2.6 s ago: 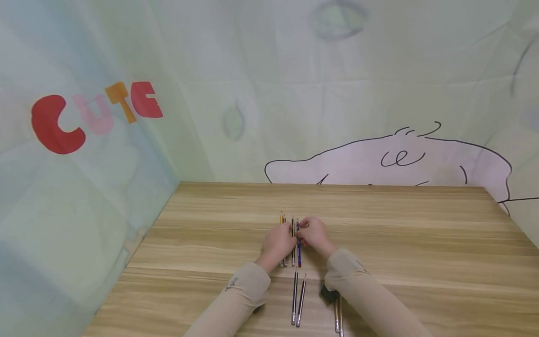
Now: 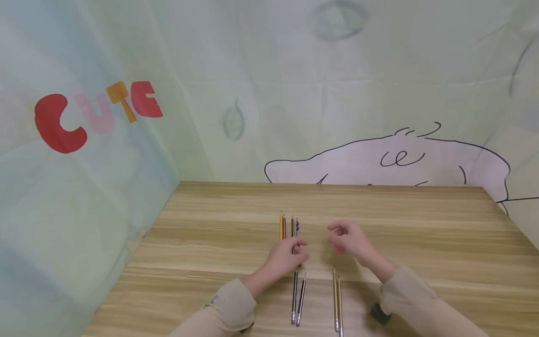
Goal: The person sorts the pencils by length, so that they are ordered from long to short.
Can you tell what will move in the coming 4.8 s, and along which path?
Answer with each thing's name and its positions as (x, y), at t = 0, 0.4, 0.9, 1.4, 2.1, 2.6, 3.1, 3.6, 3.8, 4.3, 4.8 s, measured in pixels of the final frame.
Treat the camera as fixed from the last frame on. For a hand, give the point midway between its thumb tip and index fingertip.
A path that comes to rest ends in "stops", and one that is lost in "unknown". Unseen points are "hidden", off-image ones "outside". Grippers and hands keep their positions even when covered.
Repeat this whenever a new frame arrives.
yellow and black pencil: (335, 299) (335, 299) (335, 299) (335, 299) (335, 299) (333, 299) (326, 296) (326, 296) (326, 296) (325, 297) (328, 289)
shorter yellow and black pencil: (339, 305) (339, 305) (339, 305) (339, 305) (339, 305) (340, 306) (348, 307) (349, 308) (350, 308) (352, 308) (355, 295)
left hand: (297, 247) (306, 258) (316, 272) (322, 279) (325, 283) (323, 282) (319, 282) (318, 284) (318, 284) (318, 284) (319, 280)
right hand: (317, 231) (323, 241) (326, 259) (329, 271) (330, 283) (326, 286) (325, 286) (327, 287) (327, 287) (328, 291) (333, 278)

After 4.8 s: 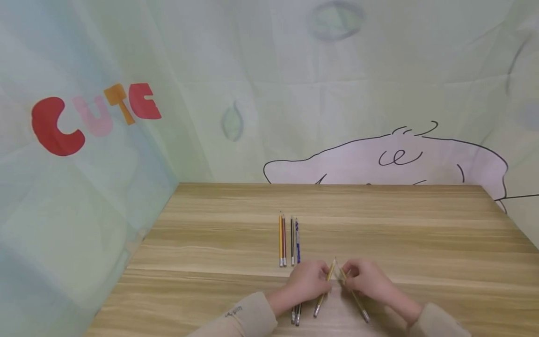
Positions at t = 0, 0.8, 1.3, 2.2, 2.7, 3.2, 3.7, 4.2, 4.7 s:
yellow and black pencil: (325, 286) (325, 260) (324, 257) (325, 259) (324, 259) (318, 248) (305, 239) stops
shorter yellow and black pencil: (354, 294) (337, 261) (336, 259) (333, 262) (331, 262) (327, 253) (322, 247) (318, 242) (316, 241)
left hand: (319, 280) (316, 253) (315, 251) (316, 252) (315, 251) (309, 241) (297, 232) (296, 233) (296, 237)
right hand: (333, 278) (327, 251) (325, 247) (319, 248) (318, 247) (314, 239) (309, 235) (305, 231) (304, 230)

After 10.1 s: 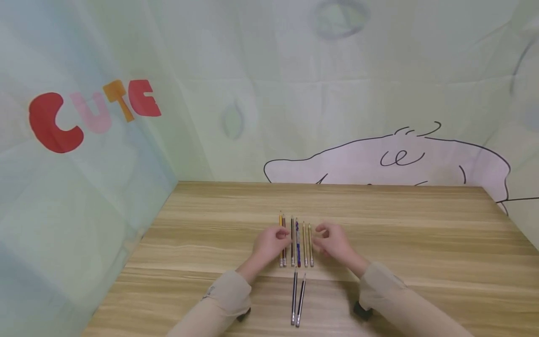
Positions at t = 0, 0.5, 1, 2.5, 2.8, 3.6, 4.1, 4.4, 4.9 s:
dark blue striped pencil: (294, 297) (294, 297) (294, 297) (291, 296) (291, 296) (290, 296) (292, 293) (294, 286) (304, 270)
black striped pencil: (302, 300) (302, 300) (302, 300) (301, 300) (311, 300) (316, 300) (317, 298) (317, 289) (316, 272)
left hand: (281, 236) (277, 248) (282, 267) (288, 281) (286, 282) (285, 283) (286, 283) (288, 278) (294, 265)
right hand: (303, 234) (302, 250) (298, 268) (290, 283) (293, 283) (296, 286) (298, 284) (300, 275) (302, 259)

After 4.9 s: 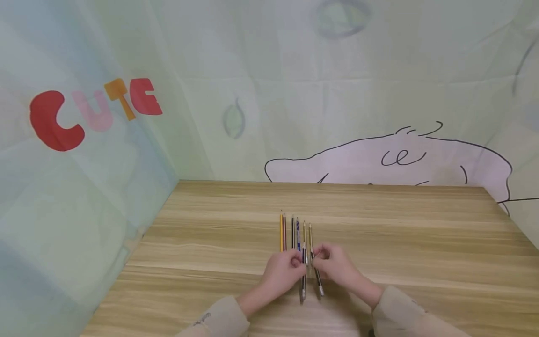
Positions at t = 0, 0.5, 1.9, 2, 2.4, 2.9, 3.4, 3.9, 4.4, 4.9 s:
dark blue striped pencil: (304, 270) (307, 261) (306, 259) (307, 258) (309, 249) (312, 244) (316, 241) stops
black striped pencil: (317, 271) (314, 262) (314, 261) (315, 261) (320, 254) (324, 247) (326, 241) stops
left hand: (295, 264) (297, 255) (297, 252) (298, 250) (299, 242) (304, 238) (306, 237) stops
right hand: (302, 258) (301, 250) (300, 250) (301, 248) (306, 242) (312, 235) (315, 230) stops

